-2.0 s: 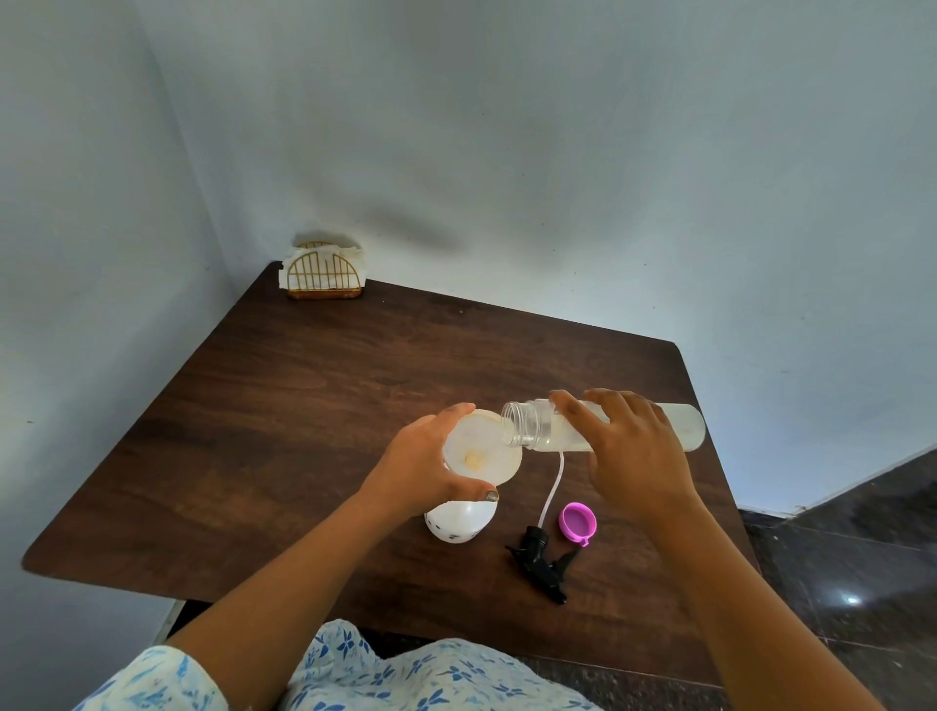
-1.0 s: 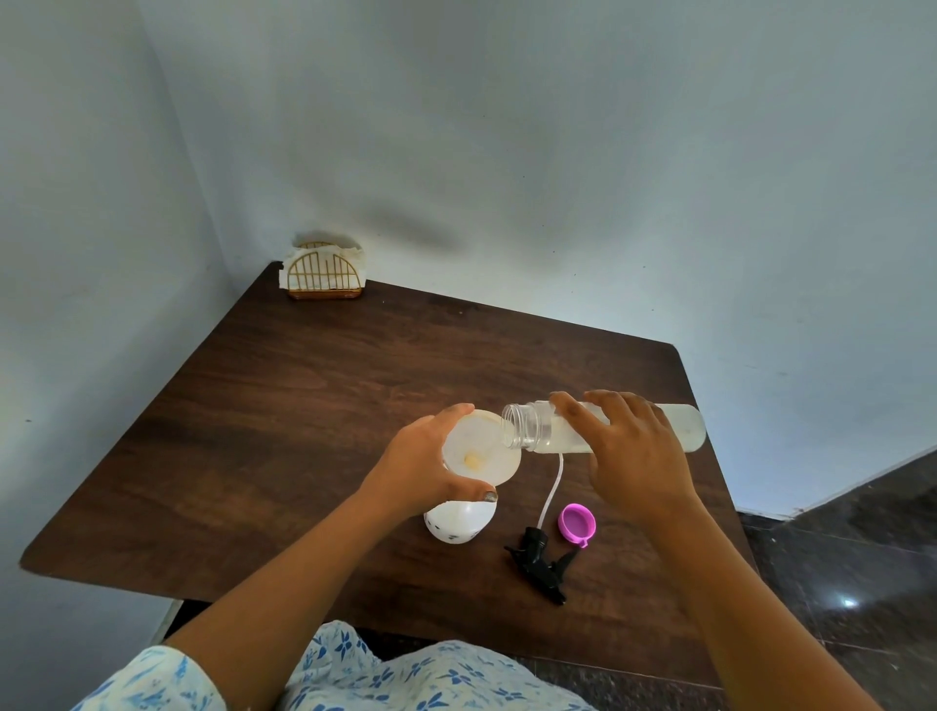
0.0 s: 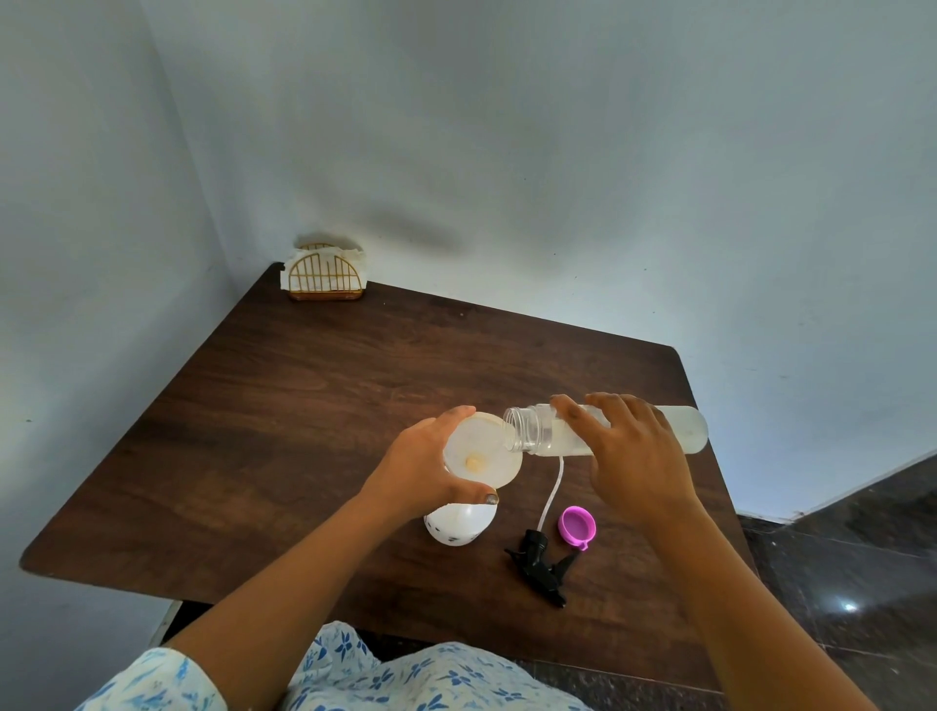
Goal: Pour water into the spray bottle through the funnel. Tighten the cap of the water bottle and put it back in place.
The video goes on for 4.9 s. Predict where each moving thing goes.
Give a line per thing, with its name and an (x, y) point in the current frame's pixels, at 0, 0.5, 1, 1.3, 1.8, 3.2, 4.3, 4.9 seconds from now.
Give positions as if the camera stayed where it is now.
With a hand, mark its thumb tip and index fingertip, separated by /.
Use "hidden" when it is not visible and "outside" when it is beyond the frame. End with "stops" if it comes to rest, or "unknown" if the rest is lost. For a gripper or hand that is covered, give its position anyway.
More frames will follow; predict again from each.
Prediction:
clear water bottle: (603, 430) (602, 430) (601, 430) (597, 435) (562, 452) (586, 454) (593, 447) (608, 456)
purple bottle cap: (577, 526) (577, 526) (577, 526) (577, 526) (577, 526) (577, 526) (564, 516) (736, 392)
left hand: (496, 488)/(474, 401) (497, 489)/(474, 402) (497, 487)/(476, 402) (496, 488)/(473, 401) (496, 490)/(471, 402) (611, 475)/(592, 395) (614, 468)/(592, 399) (629, 479)/(615, 407)
right hand: (590, 482)/(569, 403) (588, 483)/(569, 404) (589, 486)/(566, 405) (585, 490)/(565, 409) (556, 478)/(555, 406) (560, 474)/(583, 403) (551, 520)/(562, 493) (723, 384)/(730, 374)

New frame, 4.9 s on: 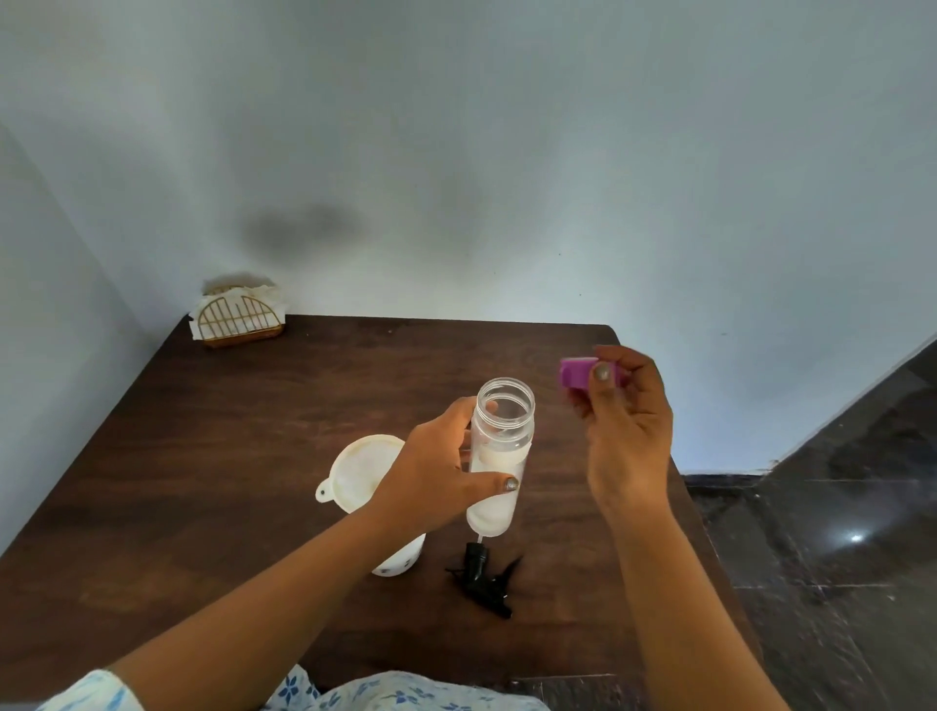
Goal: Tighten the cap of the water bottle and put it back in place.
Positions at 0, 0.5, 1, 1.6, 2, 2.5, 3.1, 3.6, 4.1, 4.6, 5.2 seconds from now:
clear water bottle: (498, 459) (508, 468) (500, 449) (475, 431) (466, 427) (417, 417) (293, 358) (278, 306) (295, 292) (312, 292) (316, 287)
purple bottle cap: (589, 374) (529, 385) (520, 374) (470, 340) (461, 338) (405, 317) (253, 266) (251, 241) (274, 243) (294, 243) (303, 241)
left hand: (520, 479)/(500, 406) (541, 475)/(528, 387) (535, 461)/(524, 373) (507, 437)/(498, 342) (493, 434)/(483, 349) (441, 414)/(425, 327) (312, 351)/(295, 274) (286, 300)/(270, 261) (299, 288)/(285, 259) (308, 279)/(302, 255) (300, 278)/(269, 230)
right hand: (587, 366)/(592, 354) (497, 416)/(537, 376) (479, 412)/(466, 337) (442, 356)/(489, 276) (403, 332)/(495, 243) (365, 343)/(355, 294) (206, 282)/(226, 229) (234, 253)/(234, 214) (269, 252)/(270, 230) (294, 253)/(298, 239) (310, 275)/(306, 210)

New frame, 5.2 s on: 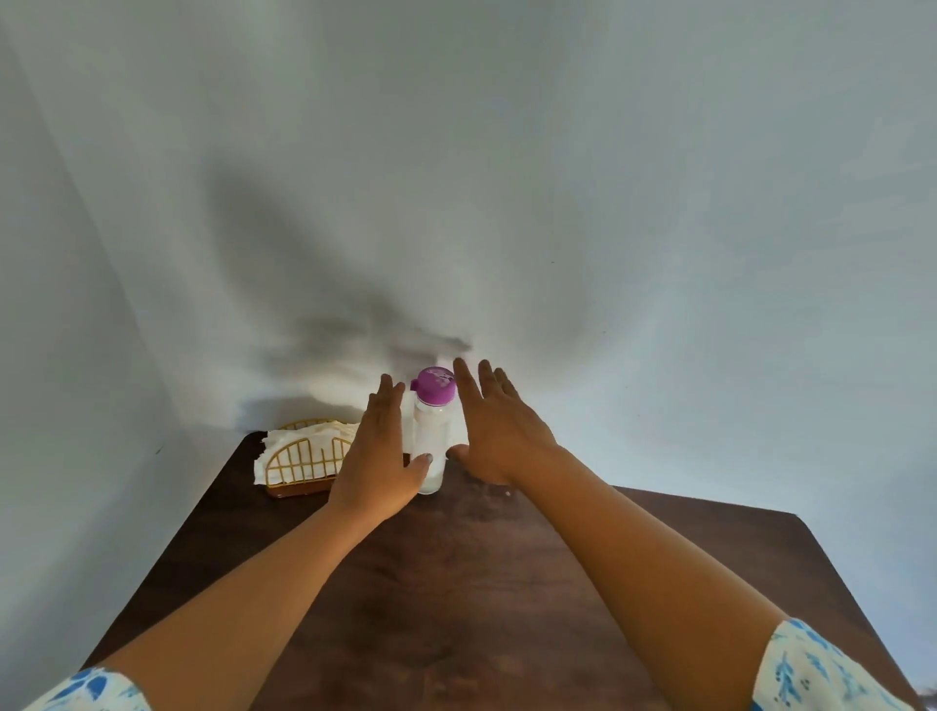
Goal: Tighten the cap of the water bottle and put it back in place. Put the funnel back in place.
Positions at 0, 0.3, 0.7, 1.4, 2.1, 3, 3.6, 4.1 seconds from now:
left hand: (434, 450)/(401, 375) (560, 583)/(552, 457) outside outside outside outside outside outside
right hand: (450, 450)/(458, 354) (541, 579)/(552, 451) outside outside outside outside outside outside

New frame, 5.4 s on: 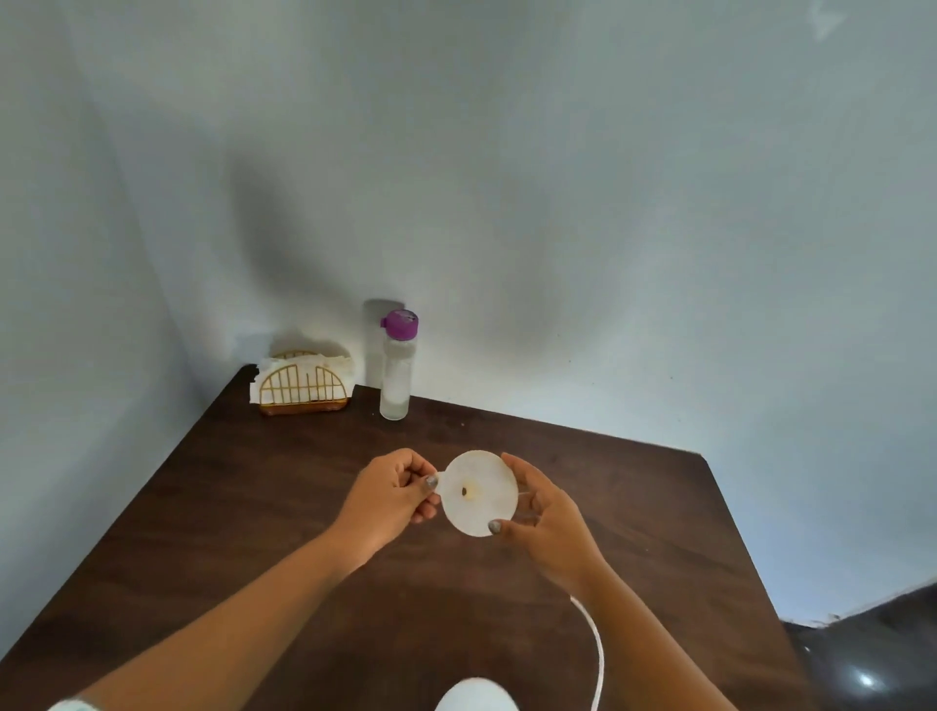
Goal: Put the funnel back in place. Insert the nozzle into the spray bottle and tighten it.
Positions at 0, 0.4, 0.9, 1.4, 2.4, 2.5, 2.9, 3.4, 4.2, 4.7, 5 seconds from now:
white plastic funnel: (477, 493) (469, 429) (456, 417) (439, 416) stops
black spray nozzle with tube: (599, 660) (599, 660) (599, 660) (599, 660) (599, 660) (599, 660) outside (551, 695) outside outside outside
left hand: (438, 476)/(439, 479) (437, 421)/(440, 420) (426, 412)/(428, 411) (420, 428)/(418, 420) outside/(486, 672) outside/(485, 685) outside/(483, 685) outside/(494, 683) outside/(489, 681) stops
right hand: (482, 526)/(497, 459) (496, 441)/(488, 413) (479, 429)/(472, 410) (487, 436)/(489, 413) outside/(558, 707) outside outside outside outside outside outside

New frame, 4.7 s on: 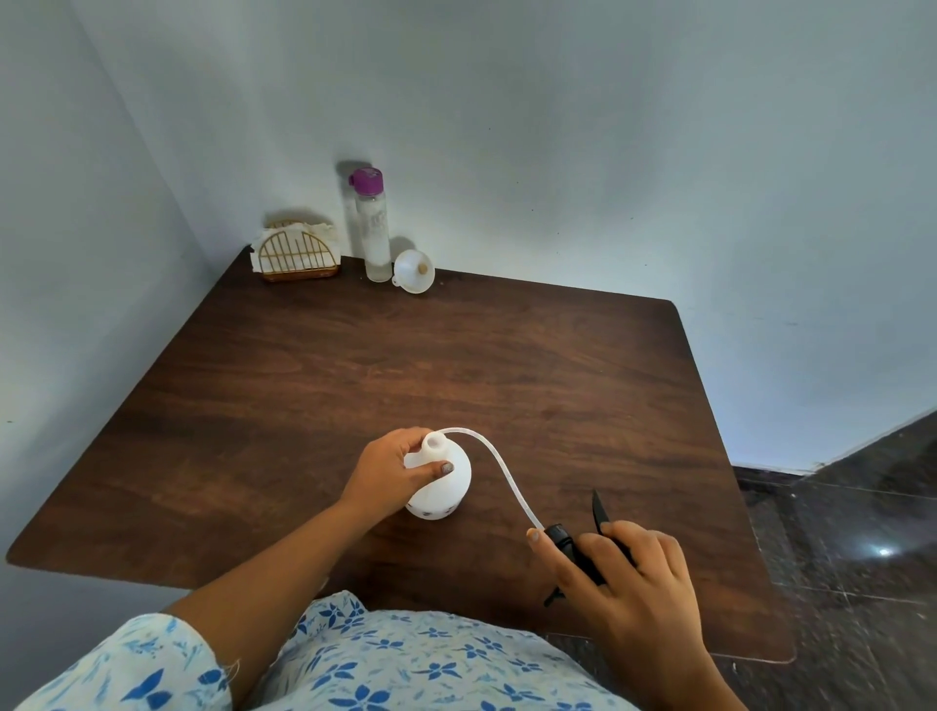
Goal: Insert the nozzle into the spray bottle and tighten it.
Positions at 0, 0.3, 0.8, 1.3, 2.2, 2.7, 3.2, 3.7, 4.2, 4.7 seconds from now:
black spray nozzle with tube: (583, 556) (587, 554) (603, 551) (605, 545) (464, 435) (424, 428) (428, 428) (423, 431) (421, 418) (439, 441)
right hand: (571, 553)/(542, 525) (580, 549)/(547, 523) (597, 538)/(562, 523) (587, 532)/(557, 520) (454, 420)/(419, 420) (427, 420)/(413, 422) (437, 423)/(427, 417) (443, 432)/(432, 419) (436, 438)/(439, 430) (459, 472)/(420, 418)

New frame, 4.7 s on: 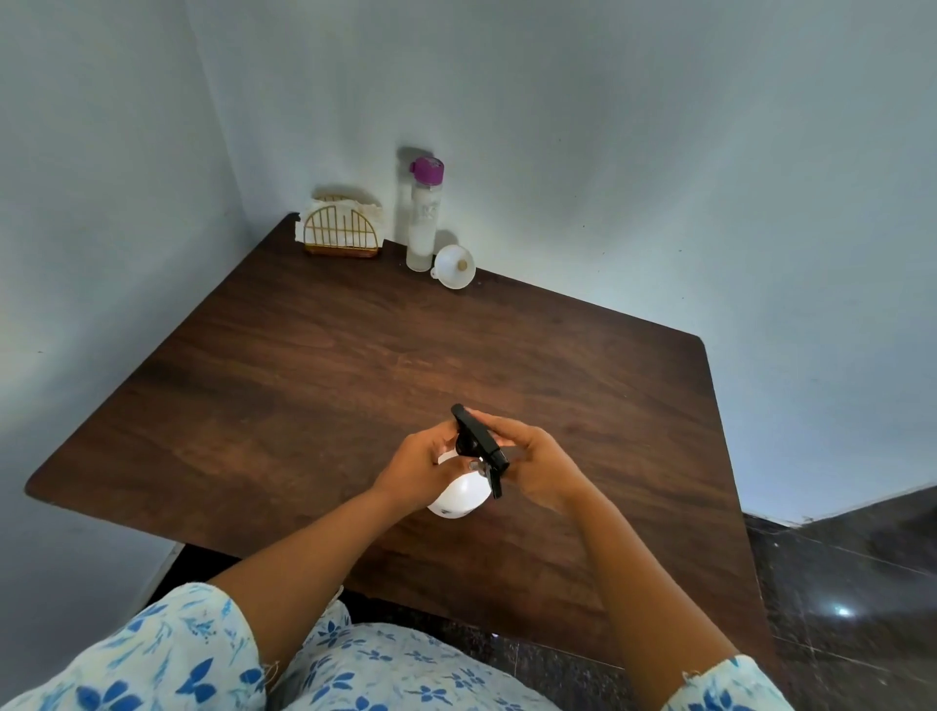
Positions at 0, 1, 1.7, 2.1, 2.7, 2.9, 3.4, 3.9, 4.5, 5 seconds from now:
black spray nozzle with tube: (477, 443) (476, 447) (471, 449) (470, 448) (470, 450) (471, 451) (472, 452) (468, 452) (464, 453) (467, 459)
left hand: (481, 458)/(485, 427) (471, 460)/(472, 434) (470, 465)/(470, 439) (463, 462)/(474, 440) (466, 463)/(471, 442) (470, 465)/(463, 447) (468, 467)/(460, 450) (464, 469)/(452, 456) (458, 467)/(448, 463) (467, 478)/(481, 460)
right hand: (490, 476)/(461, 417) (461, 457)/(473, 446) (463, 463)/(469, 438) (456, 462)/(472, 437) (461, 470)/(466, 432) (463, 465)/(467, 441) (462, 467)/(463, 431) (463, 465)/(459, 436) (455, 466)/(456, 436) (465, 474)/(458, 439)

